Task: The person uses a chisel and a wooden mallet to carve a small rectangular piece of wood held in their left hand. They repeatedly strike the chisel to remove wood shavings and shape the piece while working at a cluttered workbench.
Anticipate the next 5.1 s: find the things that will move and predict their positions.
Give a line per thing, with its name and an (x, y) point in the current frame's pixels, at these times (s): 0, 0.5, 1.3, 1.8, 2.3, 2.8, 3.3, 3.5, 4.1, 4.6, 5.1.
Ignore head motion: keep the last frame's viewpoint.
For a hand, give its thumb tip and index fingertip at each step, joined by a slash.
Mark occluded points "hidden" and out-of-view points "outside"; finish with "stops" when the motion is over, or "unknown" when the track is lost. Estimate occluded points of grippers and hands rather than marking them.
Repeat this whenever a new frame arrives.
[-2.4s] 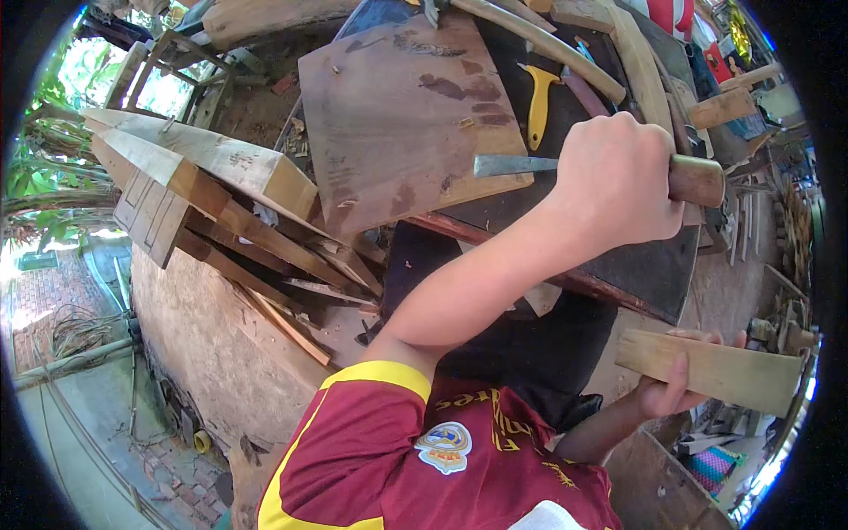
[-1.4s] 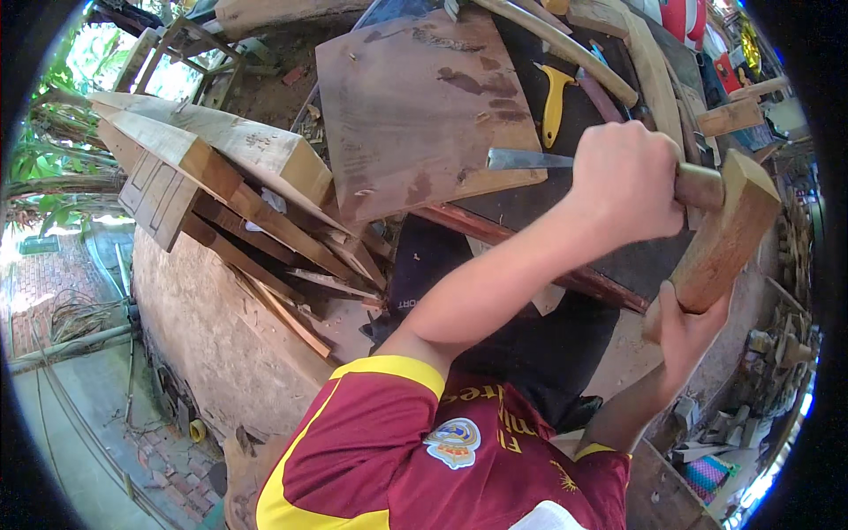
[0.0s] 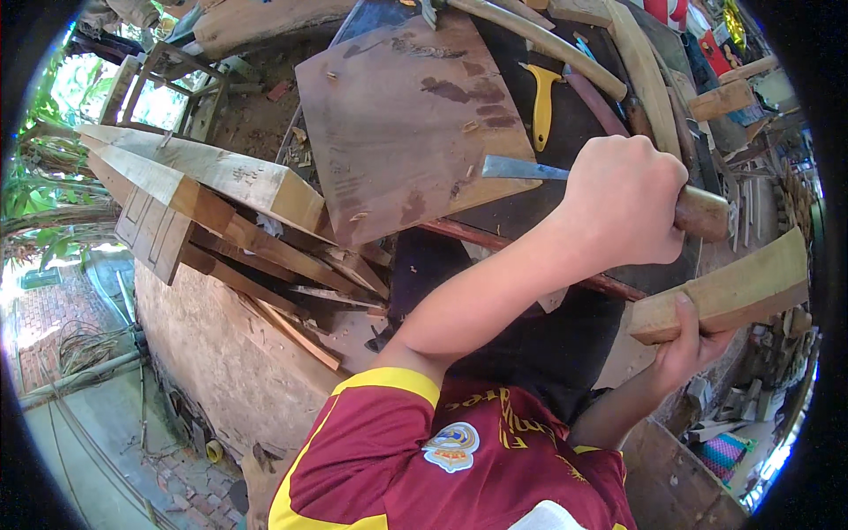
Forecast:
wood-handled chisel: (546, 172) (546, 169) (542, 180) (546, 177) (514, 169) (540, 172) (548, 147) stops
tapered wooden block mallet: (726, 294) (734, 295) (733, 304) (724, 286) (717, 275) (688, 293) (742, 295) (746, 290) (749, 186) (750, 181) (767, 221)
left hand: (660, 219)/(650, 202) (664, 208)/(654, 185) (661, 221)/(653, 200) (656, 225)/(648, 207) (631, 213)/(625, 193) (649, 213)/(641, 193) (663, 157)/(650, 142) (660, 141)/(647, 129) stops
right hand: (688, 296)/(730, 289) (711, 288)/(753, 285) (711, 297)/(753, 291) (681, 291)/(725, 280) (672, 299)/(713, 279) (636, 324)/(683, 285) (695, 308)/(743, 268) (705, 302)/(754, 263) (716, 196)/(763, 190) (719, 220)/(760, 197) (743, 209)/(769, 207)

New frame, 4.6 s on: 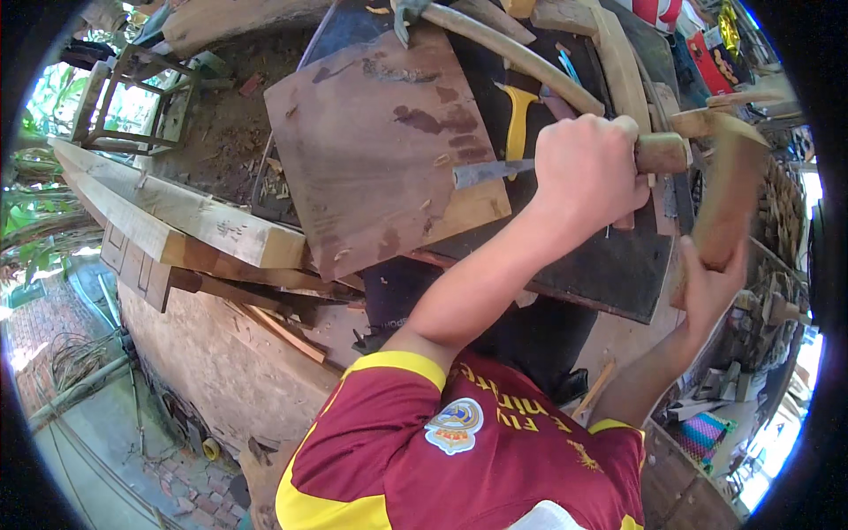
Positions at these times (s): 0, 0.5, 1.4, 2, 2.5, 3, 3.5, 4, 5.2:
wood-handled chisel: (514, 166) (518, 168) (515, 167) (516, 167) (511, 164) (511, 164) (504, 160) (510, 159) (495, 162)
tapered wooden block mallet: (725, 205) (738, 245) (738, 223) (707, 204) (676, 194) (716, 216) (710, 201) (726, 221) (677, 178)
left hand: (629, 171)/(616, 155) (631, 176)/(620, 159) (632, 178)/(618, 157) (627, 172)/(614, 154) (621, 163)/(608, 146) (621, 164)/(612, 145) (614, 159)/(603, 142) (620, 154)/(606, 143) (604, 148)/(598, 138)
right hand: (688, 241)/(734, 220) (714, 233)/(742, 229) (702, 234)/(736, 228) (678, 233)/(711, 207) (655, 229)/(699, 202) (684, 224)/(721, 218) (671, 218)/(709, 195) (687, 217)/(722, 200) (677, 228)/(713, 199)

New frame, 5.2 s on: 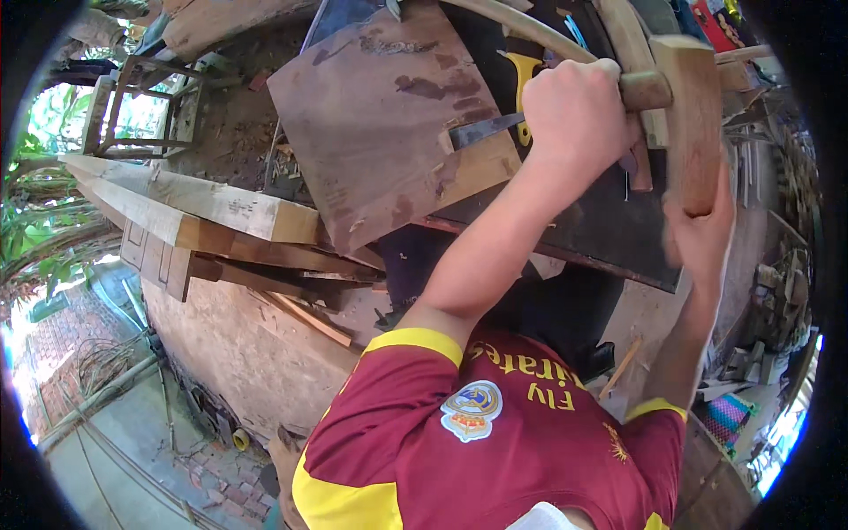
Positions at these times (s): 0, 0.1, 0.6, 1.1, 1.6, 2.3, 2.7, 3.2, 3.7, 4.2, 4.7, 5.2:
wood-handled chisel: (504, 122) (504, 119) (501, 118) (508, 117) (485, 119) (511, 338) (426, 254) (421, 269) (481, 274) (379, 252) (340, 253) (354, 283)
tapered wooden block mallet: (693, 132) (752, 144) (690, 143) (719, 136) (747, 167) (709, 255) (703, 246) (702, 253) (705, 271) (709, 279) (708, 271) (702, 283)
left hand: (614, 100)/(606, 90) (615, 101)/(606, 90) (612, 100)/(602, 89) (613, 102)/(601, 90) (600, 88)/(584, 81) (505, 349)/(506, 331) (428, 256)/(421, 232) (431, 271)/(425, 247) (473, 272)/(489, 233) (401, 237)/(400, 247) (364, 224)/(369, 224) (378, 251)/(375, 252)
right hand: (698, 184)/(732, 154) (713, 178)/(750, 155) (686, 190)/(721, 160) (701, 176)/(737, 153) (713, 182)/(748, 164) (645, 243)/(679, 240) (633, 234)/(661, 238) (637, 237)/(666, 239) (646, 239)/(682, 238) (644, 241)/(660, 238) (637, 240)/(678, 229) (628, 258)/(669, 243)

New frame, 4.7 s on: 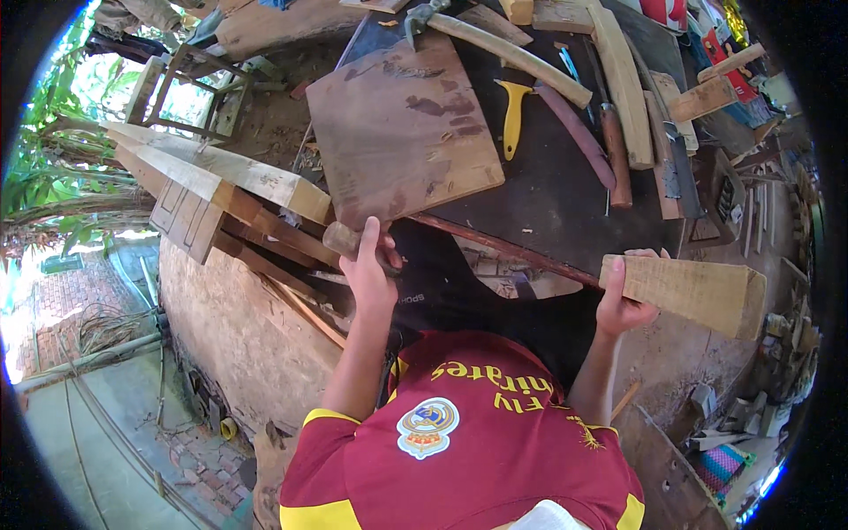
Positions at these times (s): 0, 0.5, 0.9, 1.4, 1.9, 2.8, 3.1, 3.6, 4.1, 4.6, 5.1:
wood-handled chisel: (346, 242) (353, 270) (344, 259) (503, 317) (496, 210) (498, 194) (501, 193) (492, 187) (507, 191) (494, 186) (499, 186)
tapered wooden block mallet: (689, 291) (681, 300) (673, 320) (686, 245) (693, 283) (724, 293) (683, 219) (732, 249) (733, 300) (734, 299) (740, 269)
square brown wooden board: (401, 130) (409, 149) stops
left hand: (370, 221)/(375, 223) (378, 245)/(376, 247) (366, 235)/(367, 241) (515, 297)/(498, 293) (599, 251)/(592, 230) (607, 204)/(596, 190) (607, 207)/(596, 195) (599, 198)/(590, 184) (615, 202)/(603, 194) (609, 189)/(596, 174) (613, 190)/(600, 174)
right hand: (618, 260)/(660, 251) (606, 275)/(648, 261) (601, 276)/(633, 264) (612, 265)/(634, 252) (612, 274)/(642, 259) (680, 282)/(712, 280) (657, 277)/(699, 257) (691, 276)/(727, 267) (700, 296)/(730, 298) (707, 294)/(740, 293) (704, 258)/(742, 255)

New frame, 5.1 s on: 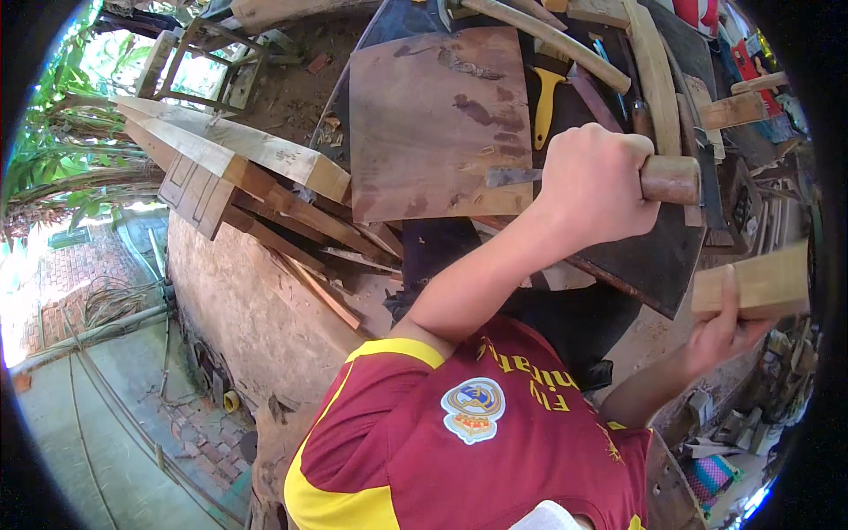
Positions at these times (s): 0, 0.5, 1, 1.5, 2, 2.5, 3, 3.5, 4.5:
wood-handled chisel: (529, 175) (535, 179) (527, 177) (531, 174) (532, 177) (527, 179) (529, 172) (526, 175) (493, 170)
tapered wooden block mallet: (755, 285) (726, 220) (713, 217) (753, 270) (730, 234) (716, 235) (741, 268) (688, 218) (731, 263)
left hand: (643, 191)/(632, 174) (641, 193)/(628, 176) (637, 194)/(628, 174) (635, 197)/(626, 179) (629, 201)/(624, 185) (630, 201)/(623, 188) (635, 198)/(626, 182) (627, 197)/(619, 182) (595, 187)/(589, 174)
right hand: (723, 269)/(758, 270) (683, 262)/(726, 255) (686, 270)/(726, 257) (706, 276)/(740, 271) (686, 278)/(719, 268) (693, 286)/(726, 266) (697, 273)/(731, 265) (667, 273)/(710, 258) (689, 270)/(724, 269)

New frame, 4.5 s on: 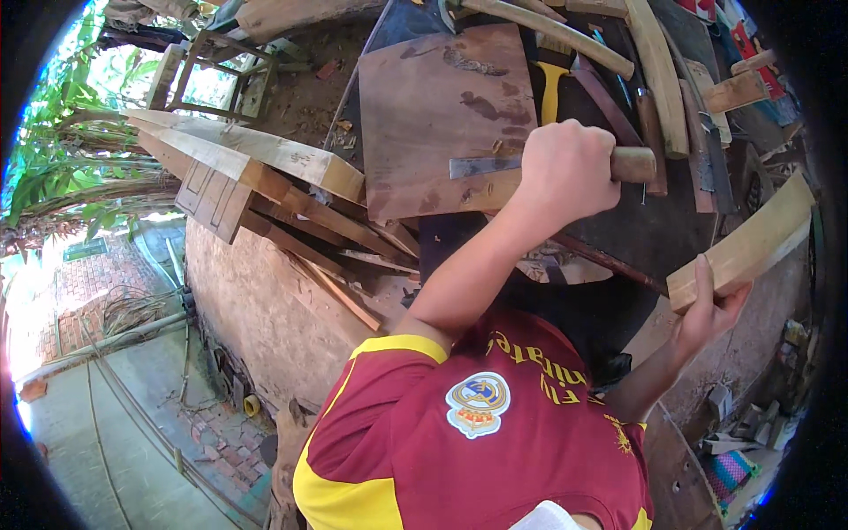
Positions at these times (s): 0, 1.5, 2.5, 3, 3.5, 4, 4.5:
wood-handled chisel: (505, 163) (536, 183) (540, 180) (537, 179) (544, 177) (538, 183) (536, 180)
tapered wooden block mallet: (745, 249) (719, 224) (715, 215) (758, 216) (742, 243) (726, 249) (738, 280)
left hand: (606, 176)/(599, 163) (640, 207)/(630, 196) (641, 208)/(635, 194) (638, 208)/(632, 192) stops
right hand: (704, 258)/(739, 256) (687, 276)/(728, 269) (688, 261)/(732, 253) (711, 268)/(753, 252) (684, 273)/(731, 257) (694, 295)/(731, 277) (688, 281)/(721, 275)

